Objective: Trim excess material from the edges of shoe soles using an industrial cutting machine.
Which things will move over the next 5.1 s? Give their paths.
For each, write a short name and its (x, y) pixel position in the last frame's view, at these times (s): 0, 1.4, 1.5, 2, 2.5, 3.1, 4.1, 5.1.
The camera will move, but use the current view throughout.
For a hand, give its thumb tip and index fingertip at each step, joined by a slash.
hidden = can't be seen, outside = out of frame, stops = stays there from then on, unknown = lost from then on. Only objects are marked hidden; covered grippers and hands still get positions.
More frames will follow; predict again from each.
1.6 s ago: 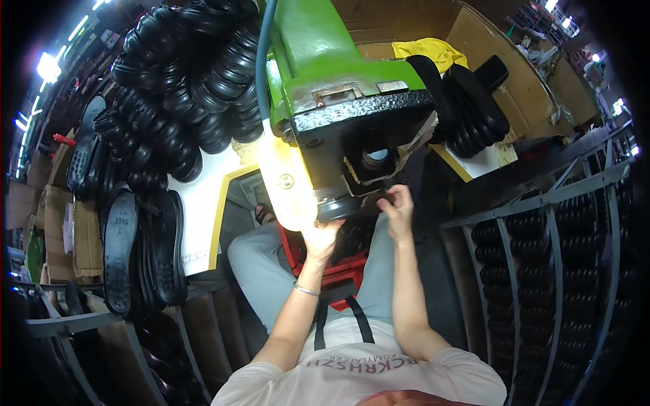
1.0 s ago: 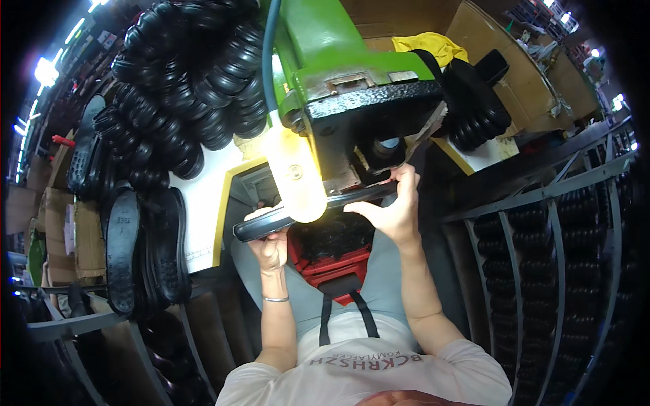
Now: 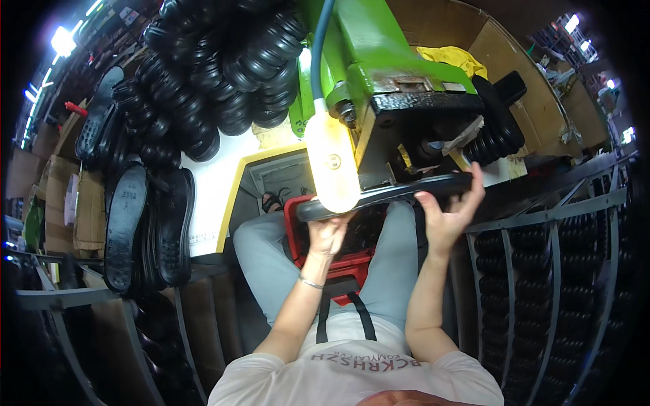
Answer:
black rubber shoe sole: (386, 194) (394, 228) (392, 229) (404, 237) (466, 203) (457, 91) hidden (445, 69)
black rubber shoe sole: (125, 227) (125, 227) (125, 227) (125, 227) (125, 227) (125, 227) (123, 230) (380, 212)
left hand: (334, 219)/(325, 193) (357, 217)/(356, 217) (347, 208)/(347, 210) (365, 225)/(363, 226) (294, 230)/(289, 213) (187, 278)/(168, 264) (139, 285)/(122, 265) (343, 235)/(324, 212)
right hand: (412, 192)/(469, 165) (432, 244)/(434, 227) (432, 251)/(436, 230) (440, 265)/(445, 241) (488, 257)/(496, 235) (443, 118)/(451, 110) (387, 206)/(388, 200) (454, 196)/(442, 190)

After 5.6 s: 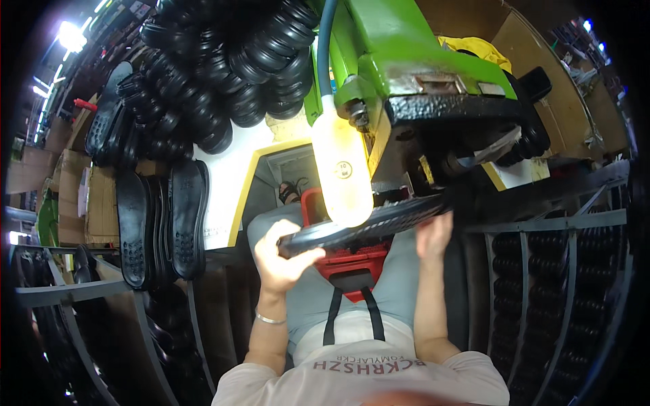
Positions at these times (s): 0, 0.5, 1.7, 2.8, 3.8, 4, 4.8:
black rubber shoe sole: (366, 224) (386, 202) (378, 196) (393, 197) (402, 197) (410, 193) (339, 209)
left hand: (326, 251)/(305, 238) (346, 223)/(329, 207) (374, 213)/(367, 197) (342, 214)/(328, 199) (365, 212)/(344, 200) (377, 204)/(359, 191) (318, 226)/(300, 217)
right hand: (441, 207)/(442, 188) (441, 193)/(472, 165) (379, 205)/(402, 185) (441, 197)/(472, 176) (450, 202)/(480, 179) (462, 199)/(487, 177) (370, 211)/(394, 184)

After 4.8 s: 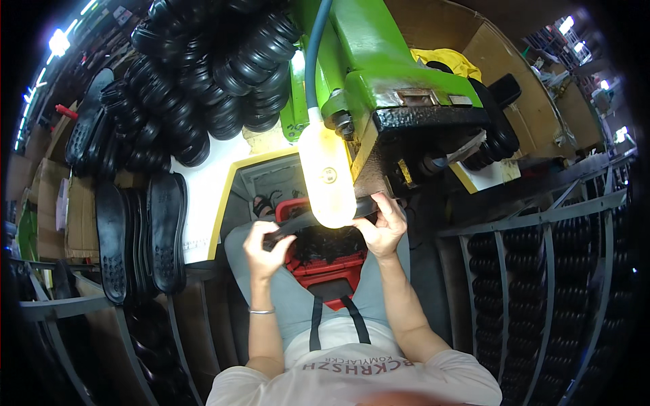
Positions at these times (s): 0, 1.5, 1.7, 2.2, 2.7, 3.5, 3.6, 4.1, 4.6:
black rubber shoe sole: (317, 218) (325, 235) (359, 238) (372, 229) (440, 209) (480, 110) stops
stack of black soles: hidden hidden hidden hidden (476, 109) (476, 109) (476, 109) (486, 138) (487, 156)
left hand: (296, 236)/(278, 228) (323, 249)/(309, 234) (355, 253)/(339, 212) (363, 247)/(361, 227) (330, 218)/(330, 227) (172, 294)/(153, 269) (176, 298)/(157, 273) (182, 276)/(170, 267) (180, 276)/(169, 275)
right hand: (347, 219)/(370, 192) (346, 249)/(359, 206) (377, 249)/(376, 224) (424, 249)/(420, 222) (465, 257)/(477, 226) (425, 115)/(430, 110) (392, 108)/(398, 97) (358, 90)/(385, 85) (446, 150)/(446, 143)

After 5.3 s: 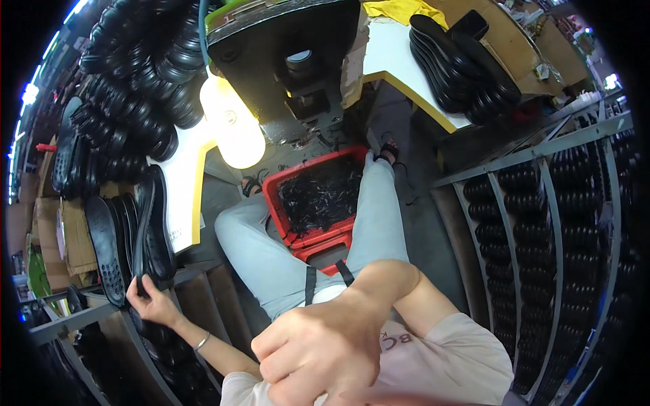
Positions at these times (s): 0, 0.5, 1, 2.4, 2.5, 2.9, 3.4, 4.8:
black rubber shoe sole: (148, 225) (310, 180) (307, 158) (331, 160) (345, 154) (324, 152) (267, 178) (323, 158)
left hand: (144, 277)/(137, 278) (259, 216)/(248, 201) (266, 190)/(240, 176) (327, 171)/(312, 160) (327, 169)/(311, 160) (279, 182)/(257, 168) (233, 210)/(217, 205) (289, 186)/(274, 179)
right hand: outside (361, 172)/(396, 131) (353, 148)/(388, 110) (363, 161)/(373, 147) (379, 150)/(396, 135) (377, 142)/(407, 109) (313, 172)/(336, 135) (320, 167)/(328, 142)

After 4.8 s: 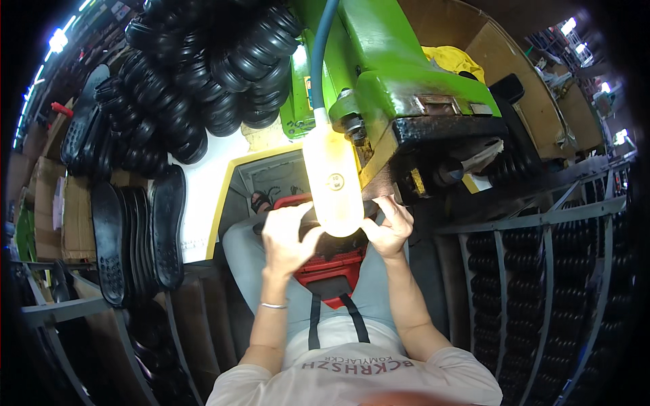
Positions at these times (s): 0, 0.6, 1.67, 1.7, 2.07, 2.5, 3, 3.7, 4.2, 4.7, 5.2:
black rubber shoe sole: (364, 209) (351, 211) (356, 218) (358, 215) (337, 217) (341, 209) (430, 101) hidden hidden hidden hidden
black rubber shoe sole: (168, 226) (168, 226) (168, 226) (168, 226) (168, 226) (168, 226) (168, 226) (343, 235) (353, 206) (307, 214) (354, 206)
left hand: (318, 225)/(305, 216) (356, 218)/(338, 205) (356, 237)/(338, 207) (360, 237)/(334, 204) (363, 231)/(340, 194) (335, 235)/(306, 210) (185, 277)/(160, 253) (301, 259)/(288, 241) (294, 232)/(280, 213) (276, 235)/(268, 219) (346, 217)/(336, 200)
right hand: (355, 215)/(370, 194) (369, 218)/(370, 204) (358, 236)/(373, 195) (363, 234)/(376, 195) (380, 215)/(393, 183) (340, 228)/(365, 197) (449, 151)/(447, 144) (394, 217)/(411, 176) (394, 199)/(430, 170) (343, 209)/(373, 188) (355, 213)/(357, 199)

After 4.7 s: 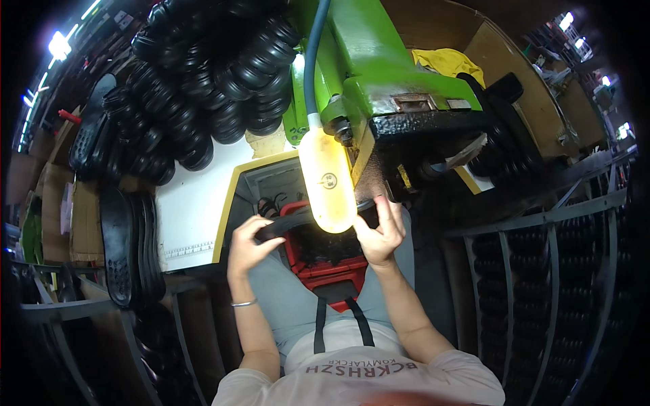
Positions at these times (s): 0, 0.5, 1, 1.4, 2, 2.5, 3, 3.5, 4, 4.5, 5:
black rubber shoe sole: (310, 217) (359, 210) (378, 207) (344, 215) (356, 214) (383, 209) (392, 216) (329, 241) (460, 122) (429, 71) (429, 71)
left hand: (280, 238)/(272, 223) (349, 220)/(339, 204) (336, 220)/(321, 201) (269, 232)/(255, 222) (341, 214)/(326, 197) (352, 219)/(335, 198) (349, 227)/(326, 201) (272, 267)/(251, 255) (384, 179)/(396, 170) (309, 169)/(301, 157) (269, 15)/(271, 0)
right hand: (346, 212)/(374, 191) (358, 217)/(361, 203) (409, 201)/(431, 184) (380, 214)/(410, 183) (350, 214)/(368, 190) (412, 203)/(427, 192) (440, 198)/(461, 185) (351, 230)/(364, 195) (421, 195)/(437, 176) (422, 144)/(428, 127) (419, 158)/(424, 146)

